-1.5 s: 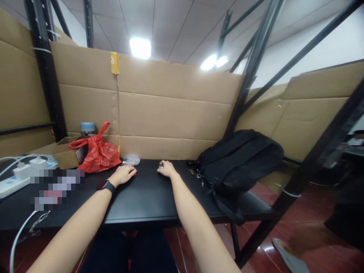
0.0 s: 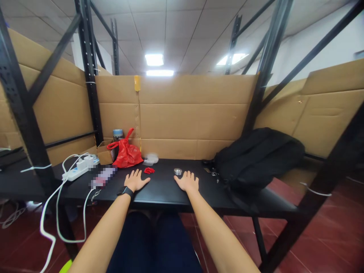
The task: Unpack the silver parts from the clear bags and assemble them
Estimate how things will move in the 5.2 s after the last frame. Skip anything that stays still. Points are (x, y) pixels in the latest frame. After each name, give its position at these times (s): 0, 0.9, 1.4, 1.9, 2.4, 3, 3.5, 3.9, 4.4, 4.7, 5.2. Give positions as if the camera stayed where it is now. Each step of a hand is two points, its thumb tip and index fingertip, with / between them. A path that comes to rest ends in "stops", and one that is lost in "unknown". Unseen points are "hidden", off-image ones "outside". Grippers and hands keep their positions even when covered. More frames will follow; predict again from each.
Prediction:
silver metal disc: hidden hidden hidden hidden hidden (180, 182) (171, 185) (168, 187) (168, 188) (168, 188) (168, 193)
small red peg: hidden hidden hidden hidden (146, 180) (150, 188) (161, 189) (165, 188) (167, 188) stops
left hand: (175, 178)/(167, 171) (171, 176)/(167, 171) (171, 177)/(173, 173) (171, 176)/(170, 178) (172, 179)/(171, 180) (172, 185)/(172, 187) (180, 187)/(181, 189) (181, 185)/(183, 187) (182, 186)/(184, 187) (182, 186)/(183, 187) (187, 193)/(189, 190)
right hand: (200, 176)/(211, 172) (202, 178)/(208, 175) (202, 176)/(203, 169) (201, 175)/(202, 173) (203, 174)/(205, 173) (201, 186)/(202, 182) (189, 190)/(189, 180) (186, 191)/(186, 181) (185, 190)/(186, 186) (187, 187)/(187, 190) (189, 184)/(189, 188)

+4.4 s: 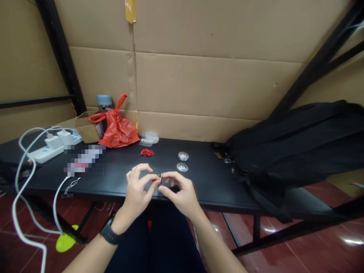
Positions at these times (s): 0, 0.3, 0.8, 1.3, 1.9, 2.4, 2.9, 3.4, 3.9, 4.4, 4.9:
silver metal disc: (182, 167) (182, 167) (182, 167) (179, 166) (180, 171) (177, 173) (176, 195) (160, 182) stops
small red peg: hidden hidden hidden hidden hidden (147, 170) (152, 178) (151, 181) (153, 186) (154, 185) (155, 183)
left hand: (180, 179)/(182, 180) (181, 179)/(182, 179) (186, 186)/(189, 182) (169, 159)/(171, 155) (166, 155)/(166, 156) (172, 169)/(173, 170) (174, 176)/(176, 178) (176, 180)/(177, 181) (179, 183)/(181, 184) stops
right hand: (185, 186)/(185, 179) (188, 182)/(187, 185) (191, 176)/(190, 181) (206, 173)/(203, 165) (207, 173)/(204, 168) (206, 178)/(202, 172) (206, 203)/(199, 196) (180, 189)/(181, 176) (179, 192)/(182, 178) (179, 193)/(183, 178) (178, 191)/(184, 180)

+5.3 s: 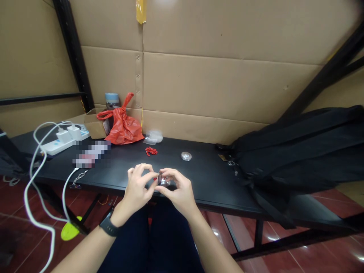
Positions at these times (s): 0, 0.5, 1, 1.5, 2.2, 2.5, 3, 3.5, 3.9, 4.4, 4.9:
silver metal disc: hidden hidden hidden (155, 175) (159, 176) (161, 174) (163, 174) (161, 175) (167, 172) (168, 171) (170, 170)
silver metal disc: (160, 179) (159, 179) (159, 182) (162, 182) (165, 175) (164, 174) (164, 174) (163, 175) (169, 172) (170, 171) (171, 170)
small red peg: (156, 180) (157, 179) (160, 179) (164, 177) (168, 173) (166, 174) (167, 175) (166, 175) (174, 172) (174, 172) (175, 170)
small clear plastic bag: (150, 141) (150, 141) (150, 141) (150, 141) (150, 141) (150, 141) (150, 141) (150, 141) (151, 139) (150, 134) (161, 167)
left hand: (180, 179)/(183, 178) (179, 178)/(182, 178) (180, 178)/(183, 172) (180, 175)/(181, 176) (181, 172)/(182, 175) (182, 173)/(183, 176) (183, 175)/(184, 176) (183, 174)/(184, 175) (167, 146)/(173, 145) (169, 142)/(172, 140) (176, 175)/(176, 176)
right hand: (180, 187)/(186, 178) (181, 185)/(185, 179) (188, 179)/(185, 182) (192, 175)/(189, 173) (194, 173)/(192, 177) (193, 172)/(191, 176) (191, 176)/(186, 170) (186, 185)/(185, 170) (193, 182)/(192, 167) (194, 180)/(195, 175) (195, 179)/(197, 175)

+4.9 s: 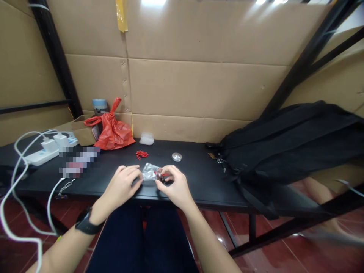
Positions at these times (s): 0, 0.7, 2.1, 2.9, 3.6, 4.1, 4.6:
silver metal disc: (159, 174) (172, 170) (156, 188) (152, 177) (150, 186) (148, 186) (150, 181)
silver metal disc: (160, 174) (173, 170) (158, 188) (153, 177) (150, 186) (149, 186) (150, 181)
small red peg: (164, 174) (178, 173) (162, 184) hidden hidden hidden hidden
small clear plastic bag: (150, 172) (166, 163) (150, 178) (153, 185) (148, 184) (146, 185) (149, 181)
left hand: (165, 179)/(165, 180) (184, 177)/(191, 172) (173, 199)/(181, 199) (173, 200)/(176, 185) (168, 184)/(168, 190) (167, 183)/(170, 179) (167, 181)/(168, 186)
right hand: (183, 182)/(185, 177) (193, 173)/(197, 169) (187, 187)/(186, 187) (193, 182)/(181, 178) (183, 186)/(184, 192) (180, 184)/(175, 180) (183, 178)/(181, 171)

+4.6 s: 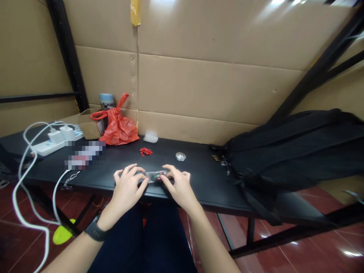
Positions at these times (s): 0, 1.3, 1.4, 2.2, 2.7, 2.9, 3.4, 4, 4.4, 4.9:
silver metal disc: (154, 177) (165, 144) (164, 141) (166, 138) (166, 138) (166, 138) (166, 138) hidden hidden hidden
silver metal disc: (155, 177) (165, 144) (165, 141) (167, 138) (167, 138) (167, 138) (167, 138) hidden hidden hidden
silver metal disc: (180, 156) hidden hidden (178, 153) (178, 154) (179, 152) (178, 154) (163, 141) stops
small clear plastic bag: (154, 177) (165, 144) (164, 141) (166, 138) (166, 138) (166, 138) (166, 138) hidden hidden hidden
left hand: (171, 178)/(171, 183) (167, 175)/(170, 174) (164, 173)/(167, 172) (169, 150)/(167, 153) (178, 136)/(177, 137) (176, 137)/(176, 138) (178, 142)/(178, 143) (183, 142)/(183, 143) stops
right hand: (187, 176)/(185, 169) (190, 149)/(188, 149) (188, 147)/(186, 146) (202, 159)/(202, 151) (202, 156)/(203, 150) (202, 155)/(203, 149) (202, 153)/(202, 148) (183, 147)/(184, 138) (183, 147)/(186, 139) (186, 141)/(185, 145)

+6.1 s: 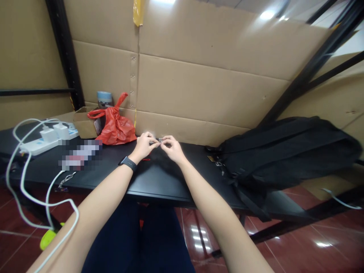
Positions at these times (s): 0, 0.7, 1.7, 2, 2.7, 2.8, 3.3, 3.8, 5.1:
left hand: (183, 145)/(184, 145) (185, 153)/(188, 141) (180, 142)/(182, 139) (180, 156)/(183, 153) (183, 143)/(182, 144) (185, 143)/(184, 143) (186, 144)/(186, 144) (186, 143)/(186, 144) (179, 147)/(177, 148)
right hand: (185, 145)/(185, 148) (185, 146)/(185, 147) (184, 150)/(187, 138) (188, 148)/(190, 137) (186, 150)/(187, 140) (187, 151)/(187, 140) (187, 151)/(187, 139) (186, 150)/(186, 139) (190, 148)/(191, 151)

